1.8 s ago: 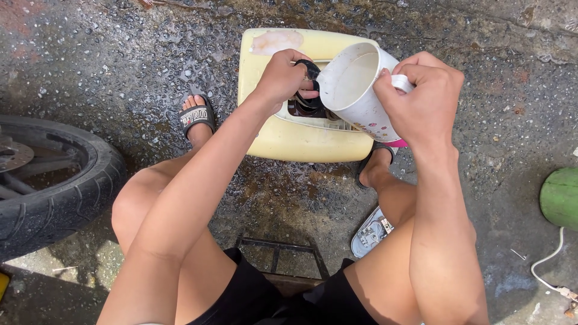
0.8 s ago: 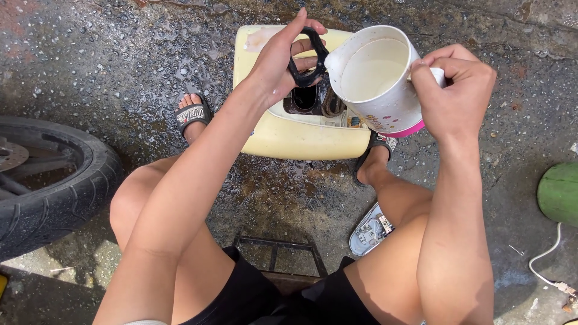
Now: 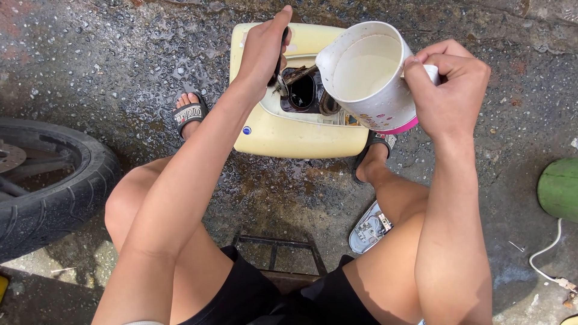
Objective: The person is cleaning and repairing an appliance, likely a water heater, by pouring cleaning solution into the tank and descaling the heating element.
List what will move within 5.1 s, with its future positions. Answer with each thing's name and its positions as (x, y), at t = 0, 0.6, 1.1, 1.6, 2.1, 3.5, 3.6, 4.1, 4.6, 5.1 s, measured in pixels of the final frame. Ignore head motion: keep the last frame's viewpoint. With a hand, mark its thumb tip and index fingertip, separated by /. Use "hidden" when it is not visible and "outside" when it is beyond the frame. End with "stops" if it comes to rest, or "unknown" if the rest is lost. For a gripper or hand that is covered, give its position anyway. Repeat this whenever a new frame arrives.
white plastic jug with pink base: (370, 77) (385, 78) (383, 77) (401, 75) (430, 65) (405, 63) (407, 63) (401, 70) (410, 56) (428, 51)
black oval rubber gasket: (279, 56) (299, 96) (298, 113) stops
coiled metal heating element with oval flange: (312, 83) (312, 83) (314, 79) (320, 77) (328, 23) (293, 34) (293, 39) (298, 29) (327, 25) (325, 33)
left hand: (289, 13)/(287, 40) (293, 99)/(301, 94) (280, 92)/(284, 76) (285, 93)/(284, 66) (307, 62)/(285, 43) (316, 41)/(309, 22) (312, 44)/(302, 24) (318, 49)/(306, 65) (325, 26)/outside (314, 24)/(313, 11)
right hand: (413, 62)/(406, 80) (429, 63)/(422, 78) (428, 64)/(419, 77) (447, 61)/(441, 79) (487, 55)/(475, 79) (450, 17)/(452, 41) (461, 21)/(460, 47) (463, 55)/(457, 78) (477, 47)/(466, 69) (497, 46)/(483, 66)

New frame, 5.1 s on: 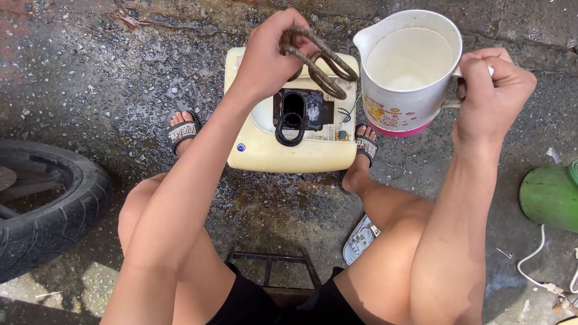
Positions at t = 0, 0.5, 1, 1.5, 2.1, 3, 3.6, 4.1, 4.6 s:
white plastic jug with pink base: (407, 73) (410, 75) (404, 72) (402, 70) (400, 69) (401, 68) (380, 67) (392, 75) (379, 69)
coiled metal heating element with oval flange: (314, 60) (291, 77) (298, 82) (310, 49) (305, 39) (307, 43) (314, 49) (324, 52) (313, 48)
left hand: (304, 50)/(303, 39) (297, 77)/(298, 48) (313, 62)/(298, 61) (312, 72)/(306, 61) (311, 50)/(310, 45) (312, 55)/(318, 34) (318, 63)/(327, 50) (330, 56)/(325, 67) (324, 67)/(325, 67)
right hand: (467, 69)/(456, 87) (471, 72)/(460, 90) (465, 66)/(456, 88) (461, 64)/(451, 83) (459, 62)/(449, 82) (460, 57)/(451, 80) (423, 44)/(432, 65) (432, 43)/(440, 57) (430, 43)/(429, 60)

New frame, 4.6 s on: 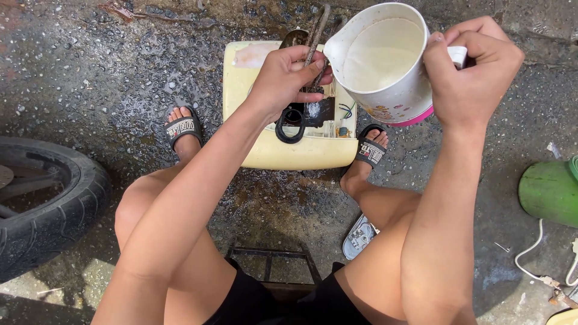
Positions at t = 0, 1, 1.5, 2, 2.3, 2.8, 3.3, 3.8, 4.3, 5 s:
white plastic jug with pink base: (381, 65) (376, 67) (376, 69) (389, 65) (392, 63) (398, 62) (398, 73) (392, 74) (384, 69) (386, 71)
coiled metal heating element with oval flange: (313, 43) (281, 23) (288, 49) (294, 42) (289, 38) (286, 30) (283, 34) (265, 75) (262, 86) (261, 78)
left hand: (325, 62)/(326, 62) (275, 31)/(261, 34) (301, 41)/(264, 31) (293, 32)/(272, 16) (301, 38)/(291, 6) (300, 41)/(288, 4) (304, 39)/(286, 16) (267, 17)/(248, 31) (279, 38)/(253, 52) (269, 40)/(250, 34)
right hand: (435, 38)/(434, 56) (435, 43)/(430, 66) (431, 43)/(427, 67) (446, 42)/(442, 65) (451, 40)/(446, 65) (458, 40)/(450, 65) (450, 49)/(446, 70) (445, 49)/(440, 72) (437, 44)/(433, 66) (438, 46)/(434, 66)

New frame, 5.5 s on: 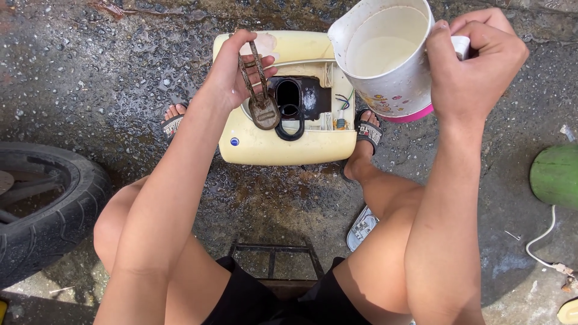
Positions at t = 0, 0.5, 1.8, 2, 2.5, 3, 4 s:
white plastic jug with pink base: (385, 58) (376, 53) (315, 91) (311, 91) (290, 95) stops
coiled metal heating element with oval flange: (257, 83) (259, 53) (232, 56) (233, 54) (235, 34) (271, 28) (249, 11)
left hand: (255, 36)/(263, 53) outside/(250, 19) (223, 3)/(232, 21) outside/(230, 14) outside/(231, 14) outside outside
right hand: (442, 26)/(437, 51) (435, 20)/(445, 65) (364, 90)/(359, 110) (365, 90)/(361, 104) (316, 67)/(329, 48) (299, 66)/(298, 54) (321, 29)/(308, 18)

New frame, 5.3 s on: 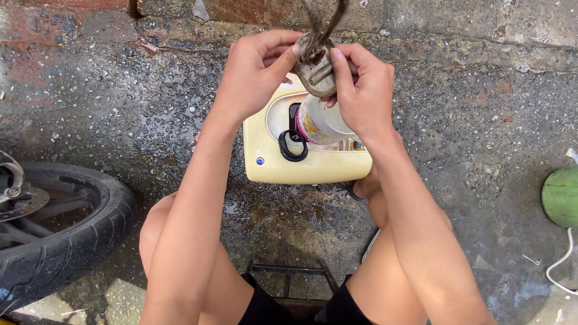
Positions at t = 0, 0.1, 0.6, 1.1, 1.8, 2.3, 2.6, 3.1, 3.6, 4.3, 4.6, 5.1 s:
coiled metal heating element with oval flange: (318, 38) (302, 43) (311, 50) (354, 66) (292, 49) (288, 44) (347, 59) (391, 69) (380, 71) (377, 67) (372, 59) (376, 69)
left hand: (298, 50)/(306, 40) (294, 53)/(308, 49) (296, 59)/(309, 60) (316, 49)/(320, 47) (289, 45)/(297, 46) (271, 49)/(280, 51) (315, 54)/(320, 53) (337, 46)/(330, 53) (335, 46)/(327, 56) (327, 41)/(325, 51) (318, 50)/(311, 67) (321, 55)/(295, 80)
right hand: (333, 51)/(327, 64) (331, 56)/(323, 48) (339, 64)/(335, 58) (335, 59)/(333, 67) (369, 20)/(362, 39) (419, 45)/(424, 11) (341, 71)/(332, 56) (342, 62)/(350, 78) (340, 80)/(339, 84) (345, 69)/(348, 81) (345, 69)/(347, 77) (349, 77)/(350, 93)

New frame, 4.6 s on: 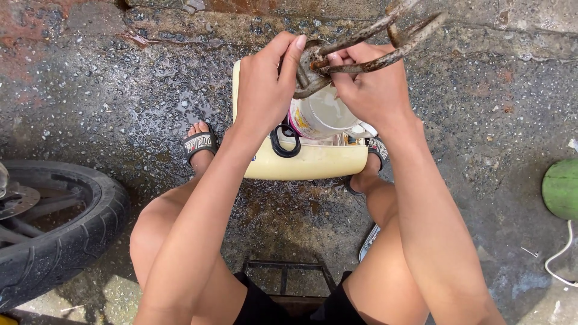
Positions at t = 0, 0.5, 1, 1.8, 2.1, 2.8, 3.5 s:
white plastic jug with pink base: (328, 106) (328, 106) (328, 106) (328, 106) (328, 106) (346, 98) (355, 73)
coiled metal heating element with oval flange: (361, 51) (366, 61) (365, 66) (251, 10) (219, 9) (268, 29) (292, 32)
left hand: (302, 42)/(297, 60) (306, 47)/(280, 74) (308, 43)/(278, 69) (241, 13)/(244, 21) (212, 20)/(209, 26) (273, 62)/(259, 38) (308, 71)/(302, 48)
right hand: (334, 61)/(336, 70) (339, 70)/(340, 87) (332, 65)/(324, 68) (375, 45)/(381, 14) (385, 83)/(391, 55) (366, 70)/(370, 48) (383, 40)/(395, 23)

